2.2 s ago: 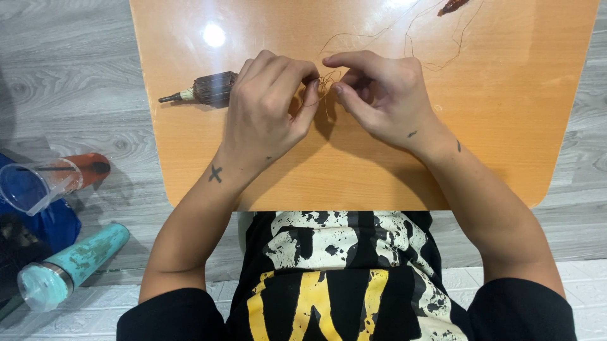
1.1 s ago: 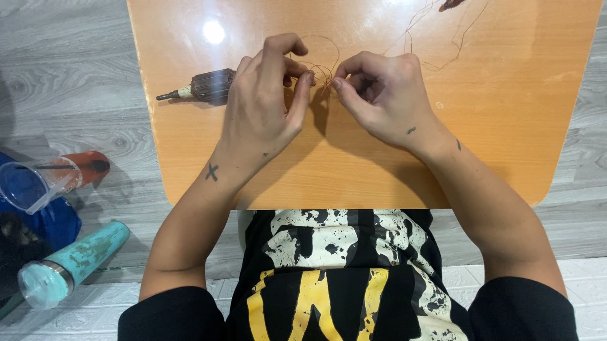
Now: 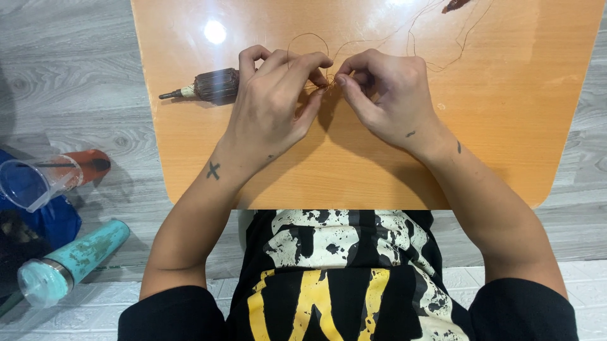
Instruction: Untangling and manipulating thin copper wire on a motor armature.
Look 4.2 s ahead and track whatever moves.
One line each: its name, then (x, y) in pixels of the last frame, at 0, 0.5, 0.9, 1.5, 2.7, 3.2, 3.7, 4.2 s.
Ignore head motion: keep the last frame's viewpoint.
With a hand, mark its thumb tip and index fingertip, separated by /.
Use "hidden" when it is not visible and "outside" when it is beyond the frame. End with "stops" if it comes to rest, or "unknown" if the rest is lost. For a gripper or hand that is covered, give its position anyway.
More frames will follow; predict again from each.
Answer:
tangled thin copper wire: (329, 80) (326, 68) (328, 71) stops
left hand: (320, 89)/(330, 59) (319, 77)/(316, 61) (316, 75)/(314, 69) (319, 75)/(321, 65) (311, 77)/(322, 67) (312, 77)/(321, 67) (312, 75)/(320, 68) (318, 79)/(321, 72)
right hand: (341, 78)/(342, 75) (358, 73)/(375, 75) (339, 80)/(347, 78) (349, 73)/(348, 75) (364, 81)/(367, 88) (354, 91)/(368, 92) (343, 89)/(348, 78) (338, 84)/(349, 87)

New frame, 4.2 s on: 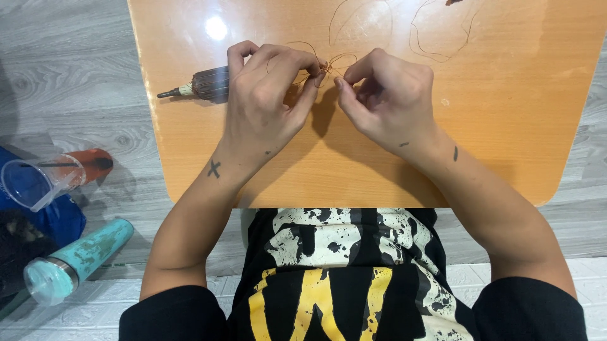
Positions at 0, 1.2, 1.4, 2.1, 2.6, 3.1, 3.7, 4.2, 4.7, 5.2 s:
left hand: (317, 75)/(320, 67) (317, 76)/(323, 70) (317, 78)/(325, 71) (320, 74)/(325, 69) (317, 75)/(325, 71) (320, 75)/(325, 70) (326, 72)/(319, 58) (328, 89)/(317, 30) (333, 82)/(323, 37) (322, 69)/(315, 40)
right hand: (339, 79)/(349, 82) (360, 57)/(356, 58) (359, 56)/(352, 56) (361, 63)/(356, 54) (359, 62)/(352, 68) (367, 54)/(360, 62) (336, 85)/(335, 61) (351, 59)/(346, 58) (333, 91)/(349, 46) (358, 61)/(356, 57)

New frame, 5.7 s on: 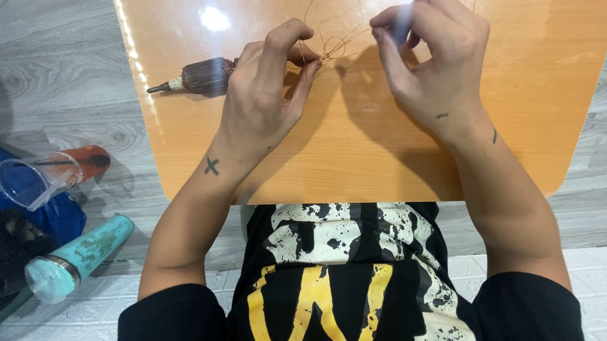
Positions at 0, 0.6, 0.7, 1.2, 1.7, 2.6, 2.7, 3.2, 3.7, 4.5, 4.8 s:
left hand: (315, 60)/(309, 30) (314, 60)/(310, 28) (313, 58)/(309, 26) (317, 63)/(311, 25) (313, 64)/(303, 23) (314, 58)/(313, 27) (313, 62)/(312, 23) (319, 60)/(321, 24) (316, 60)/(323, 40) (317, 62)/(323, 54) (320, 58)/(324, 46)
right hand: (376, 24)/(373, 27) (392, 39)/(387, 26) (382, 49)/(378, 26) (332, 71)/(343, 66) (352, 50)/(354, 50) (381, 22)/(376, 20) (381, 24)/(377, 21) (382, 18)/(379, 9) (373, 28)/(368, 12) (335, 80)/(348, 53) (339, 54)/(343, 48)

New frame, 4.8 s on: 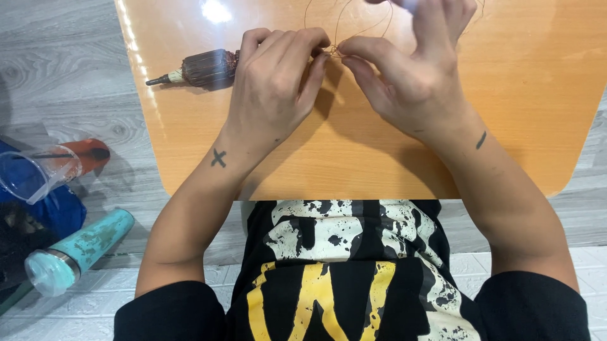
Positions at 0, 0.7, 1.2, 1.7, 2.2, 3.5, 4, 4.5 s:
left hand: (324, 54)/(328, 41) (322, 54)/(328, 46) (323, 58)/(329, 51) (324, 56)/(328, 49) (325, 55)/(331, 47) (334, 54)/(339, 46) (326, 53)/(334, 40) (323, 62)/(330, 44)
right hand: (343, 49)/(347, 43) (340, 55)/(356, 58) (340, 45)/(357, 48) (328, 61)/(346, 53) (323, 60)/(342, 55) (345, 67)/(345, 62) stops

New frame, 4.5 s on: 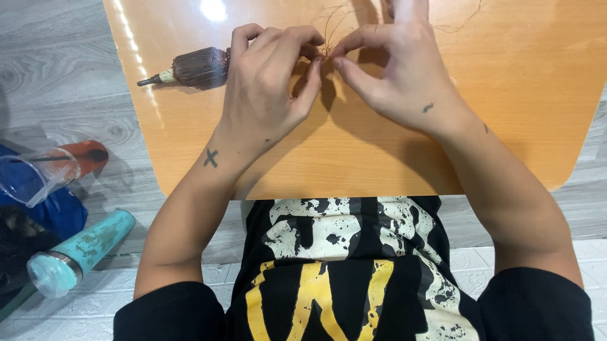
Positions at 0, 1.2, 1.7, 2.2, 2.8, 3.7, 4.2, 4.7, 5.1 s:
tangled thin copper wire: (328, 51) (337, 47) (331, 45) (324, 38) (304, 4) outside (327, 10) stops
left hand: (316, 58)/(322, 39) (321, 63)/(328, 43) (320, 61)/(329, 44) (315, 51)/(321, 41) (298, 38)/(298, 32) (278, 22)/(272, 9) (304, 40)/(300, 15) (319, 43)/(320, 31) (316, 40)/(316, 37)
right hand: (335, 63)/(336, 55) (342, 32)/(350, 41) (327, 48)/(338, 45) (344, 40)/(345, 3) (365, 27)/outside (359, 20)/(371, 13) (402, 24)/(415, 23) (334, 59)/(339, 39) (343, 52)/(338, 48)

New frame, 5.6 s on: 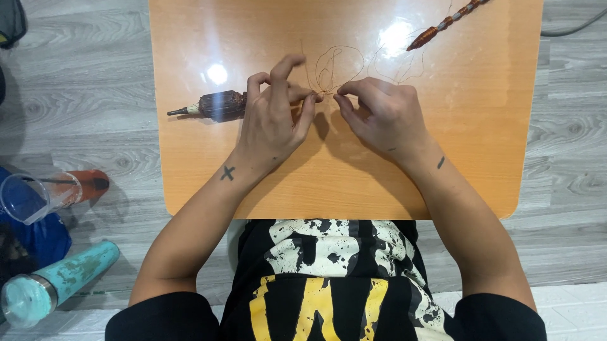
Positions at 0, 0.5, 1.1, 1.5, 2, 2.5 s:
left hand: (310, 90)/(307, 63) (321, 96)/(319, 95) stops

